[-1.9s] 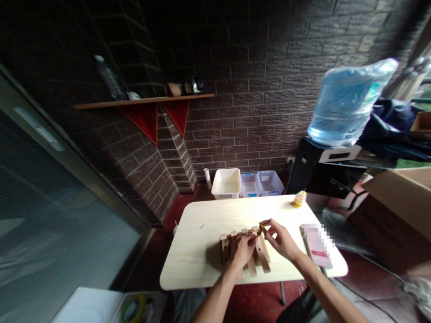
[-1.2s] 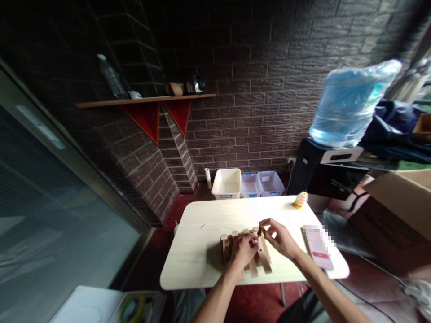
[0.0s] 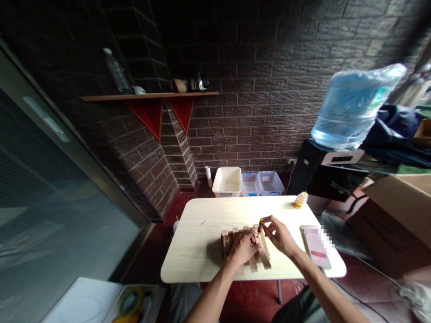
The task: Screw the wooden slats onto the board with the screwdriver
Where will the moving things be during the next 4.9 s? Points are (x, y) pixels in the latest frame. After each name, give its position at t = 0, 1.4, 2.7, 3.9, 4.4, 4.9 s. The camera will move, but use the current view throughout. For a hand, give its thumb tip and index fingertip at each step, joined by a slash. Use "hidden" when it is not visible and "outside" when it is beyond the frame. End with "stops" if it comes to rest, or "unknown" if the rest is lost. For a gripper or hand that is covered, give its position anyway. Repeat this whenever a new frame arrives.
left hand: (257, 243)/(258, 241) (258, 253)/(261, 245) (255, 241)/(259, 237) (253, 239)/(258, 237) (255, 242)/(258, 235) (256, 243)/(257, 235)

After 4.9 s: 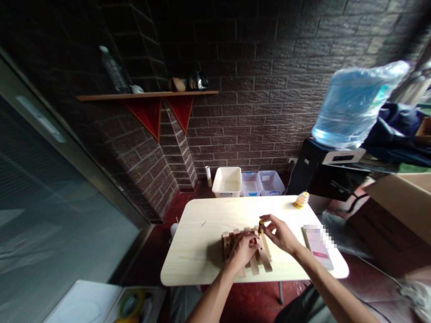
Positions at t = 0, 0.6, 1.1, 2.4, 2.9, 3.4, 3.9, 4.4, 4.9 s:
left hand: (258, 245)/(259, 237) (258, 245)/(259, 237) (260, 248)/(260, 238) (275, 274)/(272, 257) (275, 275)/(272, 259) (275, 275)/(272, 258) (274, 277)/(270, 255) (273, 278)/(268, 257) (273, 279)/(268, 259)

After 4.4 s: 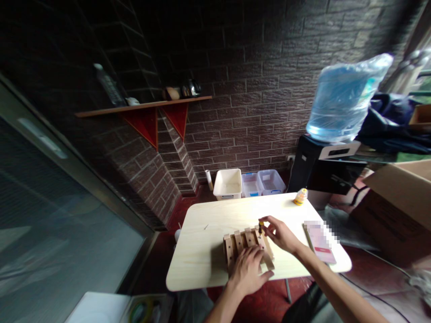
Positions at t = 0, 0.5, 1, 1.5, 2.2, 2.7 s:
left hand: (274, 276)/(269, 256) (274, 277)/(269, 257) (264, 252)/(265, 246) (262, 255)/(264, 246) stops

